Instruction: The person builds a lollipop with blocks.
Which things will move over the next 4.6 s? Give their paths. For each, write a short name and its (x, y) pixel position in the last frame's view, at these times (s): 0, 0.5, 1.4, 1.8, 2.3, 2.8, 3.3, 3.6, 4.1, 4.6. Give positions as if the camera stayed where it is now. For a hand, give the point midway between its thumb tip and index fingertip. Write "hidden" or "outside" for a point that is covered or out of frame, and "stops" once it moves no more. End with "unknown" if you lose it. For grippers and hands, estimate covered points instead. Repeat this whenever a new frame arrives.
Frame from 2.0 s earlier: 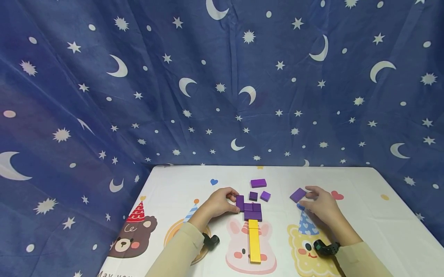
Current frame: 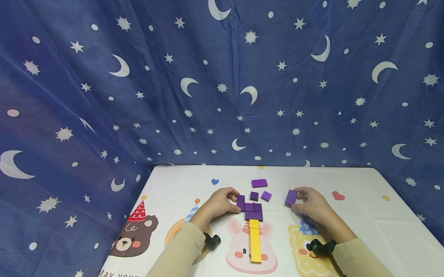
purple rectangular block: (291, 199) (283, 201) (272, 207) (271, 208) (269, 205) (267, 202) stops
right hand: (292, 198) (284, 202) (273, 208) (271, 208) (270, 205) stops

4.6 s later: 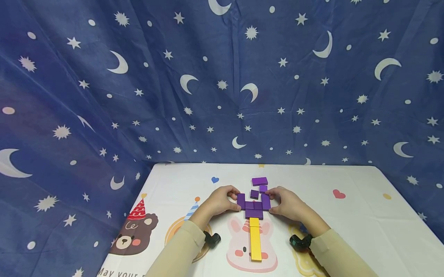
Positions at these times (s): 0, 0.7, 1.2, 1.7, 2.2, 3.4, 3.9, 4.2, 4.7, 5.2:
left hand: (240, 201) (240, 201) (240, 201) (240, 200) (239, 198) (245, 190) (250, 191) (251, 192) stops

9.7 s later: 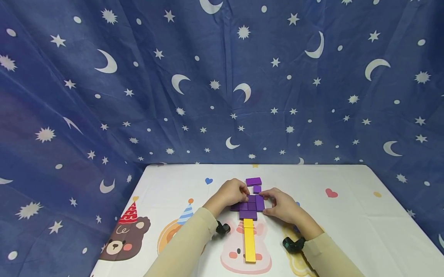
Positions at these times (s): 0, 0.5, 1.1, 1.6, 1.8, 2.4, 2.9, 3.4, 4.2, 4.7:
left hand: (248, 197) (248, 198) (248, 197) (245, 190) (243, 189) (234, 193) (232, 200) stops

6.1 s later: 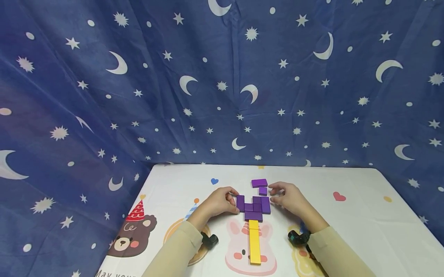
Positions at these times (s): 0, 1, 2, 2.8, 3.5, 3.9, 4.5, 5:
bright purple square block: (263, 191) (263, 191) (263, 191) (259, 189) (251, 192) (249, 194) (249, 196) (249, 198)
right hand: (269, 193) (265, 190) (264, 191) (261, 189) (252, 192) (250, 194) (250, 196) (250, 198)

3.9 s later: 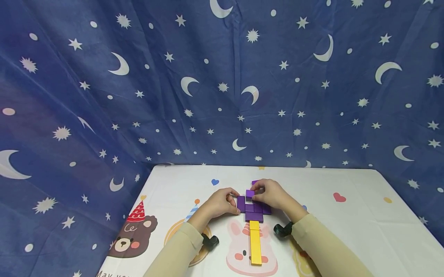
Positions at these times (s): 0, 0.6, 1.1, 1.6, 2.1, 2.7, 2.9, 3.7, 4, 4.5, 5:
right hand: (251, 194) (250, 197) (250, 199) (250, 197) (250, 197) (250, 197) (251, 195) (254, 194) (257, 192) (262, 190) (266, 186)

